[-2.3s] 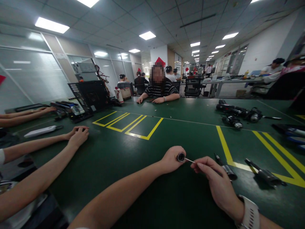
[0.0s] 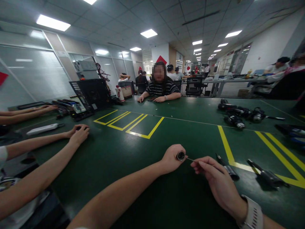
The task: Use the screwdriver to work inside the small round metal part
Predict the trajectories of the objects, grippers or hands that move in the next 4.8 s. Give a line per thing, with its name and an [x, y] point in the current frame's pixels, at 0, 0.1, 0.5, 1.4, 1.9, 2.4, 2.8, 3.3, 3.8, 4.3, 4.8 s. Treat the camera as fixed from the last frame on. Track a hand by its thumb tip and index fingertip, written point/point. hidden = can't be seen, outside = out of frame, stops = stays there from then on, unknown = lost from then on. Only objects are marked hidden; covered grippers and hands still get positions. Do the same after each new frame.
purple-handled screwdriver: [197, 162] [198, 162] [198, 164] [198, 163] [197, 163] [198, 163] [198, 165] [202, 168] stops
right hand: [199, 161]/[195, 163] [200, 160]/[196, 162] [198, 162]/[194, 165] [199, 161]/[196, 164] [199, 162]/[196, 164] [199, 161]/[196, 165] [198, 163]/[195, 165] [196, 166]/[192, 166] stops

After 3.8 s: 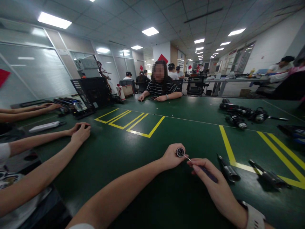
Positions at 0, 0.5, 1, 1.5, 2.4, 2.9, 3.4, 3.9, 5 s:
purple-handled screwdriver: [201, 168] [202, 169] [202, 168] [197, 164] [210, 164] [215, 158] [213, 161] [220, 152] [235, 145]
round metal socket part with shaft: [180, 152] [181, 154] [180, 152] [182, 157] [180, 150] [182, 152] [185, 155] [185, 156] [195, 156]
round metal socket part with shaft: [231, 172] [231, 172] [231, 172] [231, 172] [231, 172] hidden hidden hidden [244, 164]
left hand: [190, 157]/[183, 156] [188, 158]/[184, 157] [187, 156]/[183, 156] [190, 162]/[186, 161] [190, 154]/[185, 152] [194, 166]/[190, 165] [197, 178]/[192, 174] [206, 182]/[200, 174] [209, 186]/[216, 182]
right hand: [194, 166]/[190, 164] [194, 165]/[191, 165] [196, 166]/[191, 166] [198, 162]/[194, 165] [208, 160]/[204, 162] [209, 157]/[208, 158] [215, 163]/[209, 160] [225, 160]/[216, 158] [231, 149]/[225, 147]

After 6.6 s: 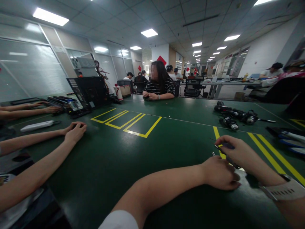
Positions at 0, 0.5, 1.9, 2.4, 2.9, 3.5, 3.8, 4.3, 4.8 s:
purple-handled screwdriver: [226, 144] [226, 145] [237, 136] [252, 132] [238, 138] [204, 155] [203, 154] [206, 153] [222, 175]
round metal socket part with shaft: [215, 156] hidden [217, 139] [226, 153] [237, 173] [230, 171] stops
round metal socket part with shaft: [233, 162] [235, 165] [239, 149] [255, 145] [240, 151] [200, 167] [197, 163] [190, 171] [186, 167]
left hand: [240, 185]/[231, 180] [246, 199]/[243, 176] [215, 147]/[219, 138] [222, 143]/[224, 142] [243, 177]/[229, 173] [200, 176]/[208, 162] [198, 171]/[202, 156] [192, 188]/[200, 179] [186, 187]/[195, 182]
right hand: [221, 147]/[216, 146] [219, 146]/[215, 145] [230, 138]/[233, 134] [244, 134]/[248, 130] [229, 138]/[232, 136] [198, 157]/[201, 151] [197, 152]/[198, 150] [199, 149]/[198, 151] [212, 163]/[213, 178]

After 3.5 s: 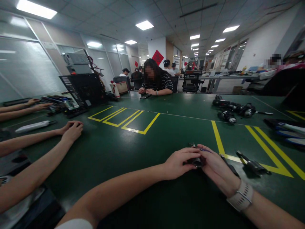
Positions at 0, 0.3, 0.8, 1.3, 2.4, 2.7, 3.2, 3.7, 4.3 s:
purple-handled screwdriver: [201, 149] [200, 148] [203, 147] [219, 168] [221, 189] [210, 199] [208, 203] [209, 202] [220, 181]
round metal socket part with shaft: [197, 161] [194, 157] [187, 166] [183, 162] [185, 168] [185, 170] [184, 172] [184, 172] [181, 170]
left hand: [197, 170]/[205, 156] [195, 165]/[199, 150] [190, 181]/[197, 173] [184, 181]/[192, 176] [185, 176]/[186, 160] [187, 176]/[186, 163] [185, 173]/[186, 165] [186, 174]/[186, 166] [183, 170]/[183, 165]
right hand: [195, 151]/[198, 145] [194, 146]/[195, 144] [196, 143]/[195, 145] [208, 156]/[210, 171] [213, 188]/[207, 189] [201, 200]/[199, 203] [200, 202]/[194, 206] [201, 201]/[198, 206] [211, 174]/[217, 194]

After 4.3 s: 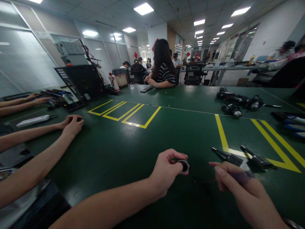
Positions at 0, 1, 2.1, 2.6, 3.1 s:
purple-handled screwdriver: [227, 179] [228, 173] [207, 196] [214, 167] [211, 169]
round metal socket part with shaft: [183, 165] [186, 164] [186, 170] [179, 159] [179, 158]
left hand: [186, 166]/[186, 160] [187, 169]/[187, 156] [190, 170]/[190, 163] [181, 165]/[182, 152] [182, 165]/[182, 151]
right hand: [217, 171]/[223, 192] [224, 167]/[222, 177] [207, 198]/[199, 205] [208, 158]/[209, 171] [201, 165]/[206, 179]

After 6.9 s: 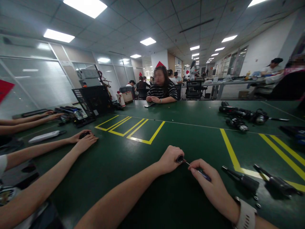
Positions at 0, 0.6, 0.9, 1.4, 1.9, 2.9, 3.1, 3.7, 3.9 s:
purple-handled screwdriver: [197, 170] [194, 167] [193, 163] [193, 164] [194, 166] [193, 163] [196, 166] stops
right hand: [192, 168]/[190, 172] [191, 166]/[189, 169] [194, 162]/[190, 164] [193, 163]/[189, 166] [191, 165]/[188, 166] [192, 163]/[188, 164] [191, 165]/[188, 166] stops

